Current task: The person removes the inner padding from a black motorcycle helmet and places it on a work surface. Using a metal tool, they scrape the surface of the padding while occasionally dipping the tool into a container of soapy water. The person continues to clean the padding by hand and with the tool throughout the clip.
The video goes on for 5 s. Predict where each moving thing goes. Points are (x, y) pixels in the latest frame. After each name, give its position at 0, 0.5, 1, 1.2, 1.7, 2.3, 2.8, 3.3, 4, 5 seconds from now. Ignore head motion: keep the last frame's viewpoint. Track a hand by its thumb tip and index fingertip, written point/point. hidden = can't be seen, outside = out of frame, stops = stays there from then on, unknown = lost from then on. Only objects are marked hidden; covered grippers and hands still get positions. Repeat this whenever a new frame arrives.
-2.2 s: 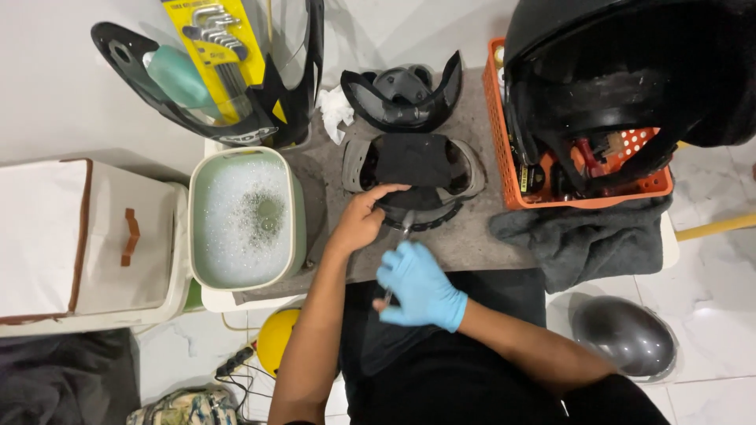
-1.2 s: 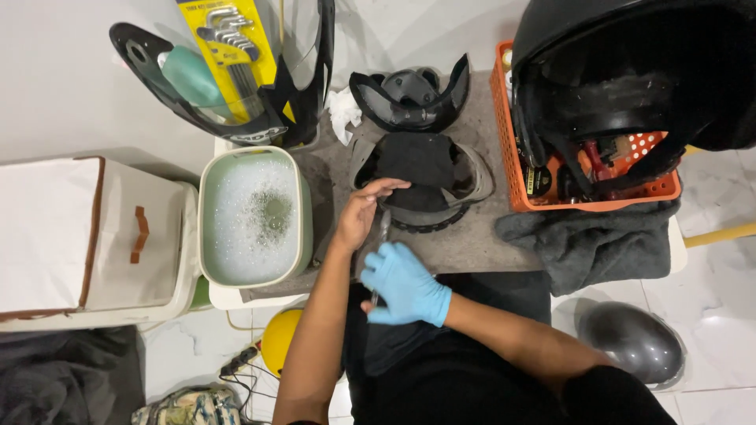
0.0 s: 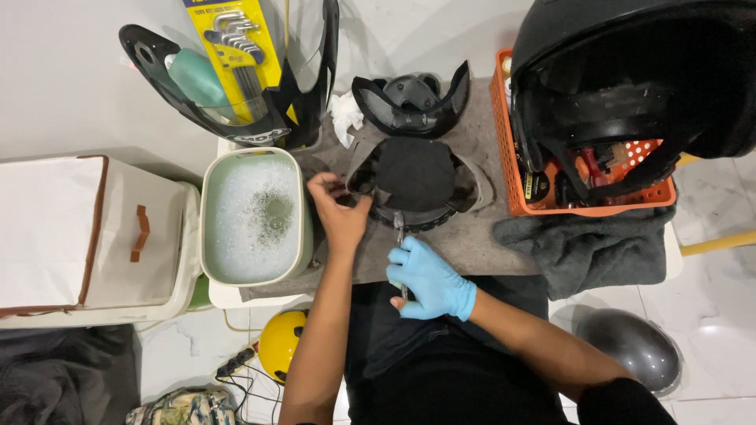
black and gray helmet liner with flap: (416, 181) (424, 200) (435, 195) (446, 196) (427, 184) (416, 187) (426, 185) (412, 182) (397, 181) (415, 187)
clear-handled toothbrush: (402, 250) (384, 254) (425, 268) (432, 277) (444, 261) (465, 244) (488, 226) (443, 195) (394, 161) (460, 238)
left hand: (366, 195)/(332, 179) (382, 196)/(366, 184) (391, 213)/(375, 168) (432, 233)/(429, 181) (408, 182)/(394, 154) (388, 197)/(368, 182) (399, 215)/(418, 205) (385, 223)/(367, 185) (404, 208)/(384, 183) (398, 240)/(400, 187)
right hand: (389, 301)/(404, 287) (371, 298)/(385, 283) (418, 308)/(434, 300) (419, 304)/(436, 297) (439, 302)/(455, 292) (498, 242)/(479, 233) (544, 271)/(525, 264) (286, 223)/(277, 220) (429, 176)/(420, 159) (475, 253)/(469, 238)

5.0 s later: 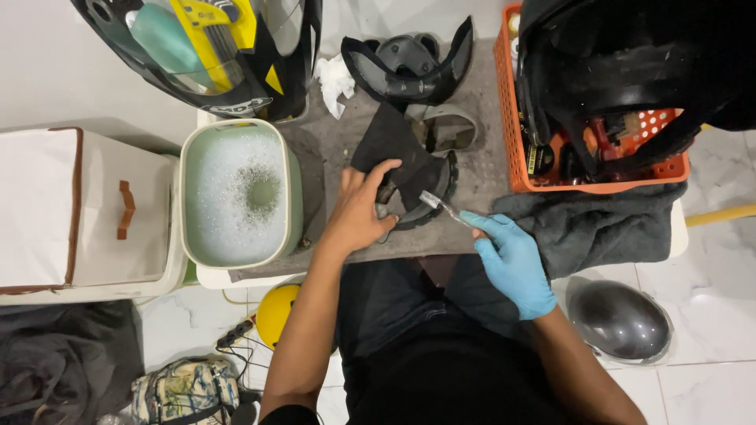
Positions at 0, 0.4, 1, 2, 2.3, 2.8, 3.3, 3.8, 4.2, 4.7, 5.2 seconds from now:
clear-handled toothbrush: (457, 216) (463, 221) (458, 228) (440, 244) (457, 229) (474, 213) (467, 218) (471, 206) (469, 216) (469, 204) (471, 211)
left hand: (392, 218)/(394, 162) (407, 214)/(396, 162) (399, 225)/(396, 164) (395, 220)/(396, 167) (397, 219)/(397, 166) (405, 228)/(397, 165) stops
right hand: (472, 232)/(466, 216) (479, 239)/(477, 225) (470, 246)/(465, 228) (451, 261)/(446, 250) (469, 252)/(468, 238) (485, 230)/(481, 219) (476, 233)/(473, 219) (475, 214)/(474, 205) (472, 226)/(472, 216) (472, 213)/(470, 200) (478, 226)/(479, 217)

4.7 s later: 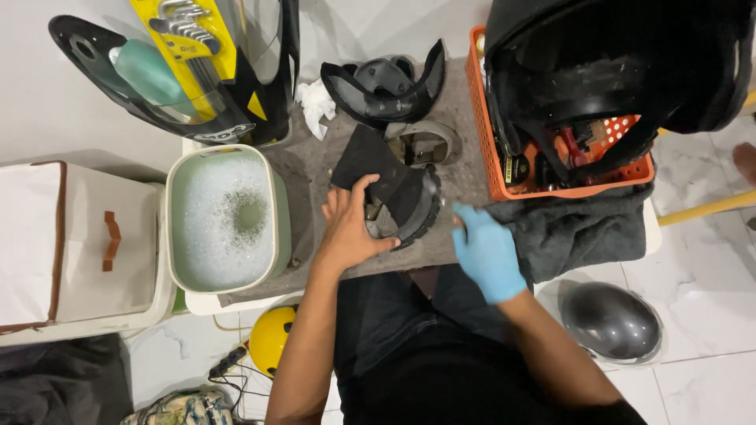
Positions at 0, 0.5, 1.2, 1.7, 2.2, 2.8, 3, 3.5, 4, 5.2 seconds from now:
clear-handled toothbrush: (454, 214) (457, 219) (442, 254) (437, 259) (432, 254) (457, 223) (458, 218) (455, 210) (452, 223) (470, 181)
right hand: (457, 223)/(455, 210) (464, 235)/(464, 226) (451, 280)/(452, 267) (445, 281)/(444, 264) (443, 277)/(440, 263) (465, 242)/(465, 230) (467, 234)/(465, 225) (460, 225)/(459, 213) (456, 243)/(459, 236) (507, 252)/(536, 216)

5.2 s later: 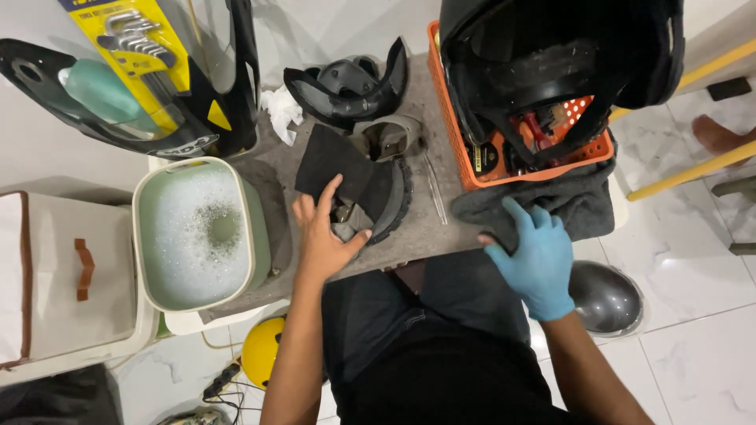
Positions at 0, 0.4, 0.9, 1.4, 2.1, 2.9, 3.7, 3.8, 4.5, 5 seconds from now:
dark gray towel: (549, 203) (550, 210) (475, 213) (478, 212) (496, 210) (480, 210) (476, 212) (478, 211) (489, 206) (490, 207)
right hand: (484, 239)/(508, 201) (528, 207)/(538, 195) (386, 247)/(378, 216) (408, 252)/(410, 240) (424, 235)/(414, 217) (408, 246)/(403, 233) (404, 254)/(395, 240) (406, 247)/(398, 233) (408, 209)/(401, 181) (405, 210)/(405, 180)

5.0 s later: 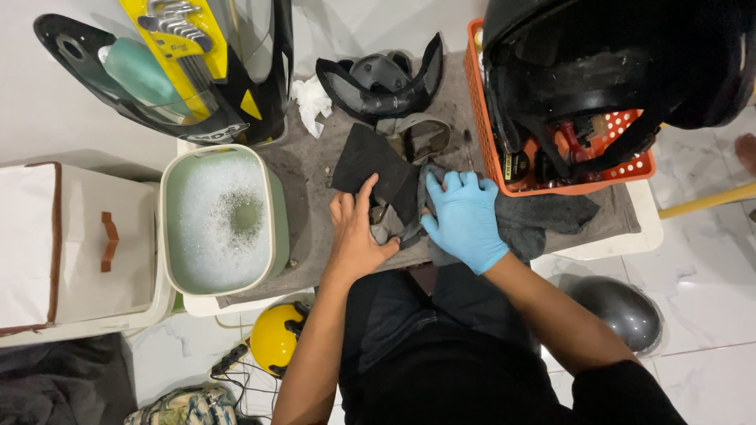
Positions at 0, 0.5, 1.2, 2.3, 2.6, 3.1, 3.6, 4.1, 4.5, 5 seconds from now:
left hand: (396, 241)/(375, 176) (393, 238)/(373, 176) (395, 239)/(374, 176) (393, 241)/(374, 177) (393, 241)/(375, 177) (408, 235)/(376, 179) (421, 212)/(388, 168) (404, 209)/(374, 168) (402, 209)/(376, 179) (403, 209)/(375, 180)
right hand: (428, 214)/(431, 184) (425, 264)/(425, 253) (441, 253)/(437, 244) (436, 230)/(439, 197) (440, 238)/(444, 218) (440, 235)/(442, 216) (439, 235)/(439, 212) (438, 230)/(434, 202) (432, 201)/(433, 170) (438, 237)/(436, 218)

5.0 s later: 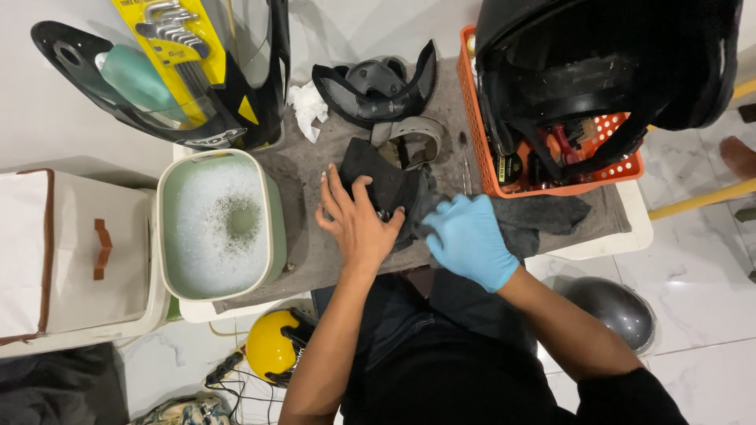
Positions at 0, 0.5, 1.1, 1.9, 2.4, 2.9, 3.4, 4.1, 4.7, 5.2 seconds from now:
black and gray helmet liner with flap: (389, 179) (390, 178) (389, 182) (384, 185) (399, 184) (395, 185) (366, 182) (372, 195) (408, 203) (405, 215)
clear-handled toothbrush: (467, 171) (467, 171) (467, 171) (467, 171) (467, 171) (466, 199) (475, 226) (434, 208) (501, 190) (534, 205)
dark gray towel: (509, 220) (509, 220) (613, 259) (589, 221) stops
left hand: (398, 211)/(369, 182) (398, 209)/(370, 182) (399, 206)/(368, 183) (364, 213)/(328, 184) (368, 223)/(335, 204) (385, 244)/(348, 216) (332, 225)/(329, 215) (393, 253)/(378, 228) (352, 195)/(319, 153) (357, 234)/(324, 192)
right hand: (433, 238)/(430, 220) (437, 241)/(431, 215) (715, 245)/(704, 210) (551, 244)/(554, 213) (459, 222)/(454, 198) (464, 228)/(463, 218) (480, 254)/(477, 238) (405, 249)/(430, 252) (472, 229)/(493, 228) (481, 227)/(504, 234)

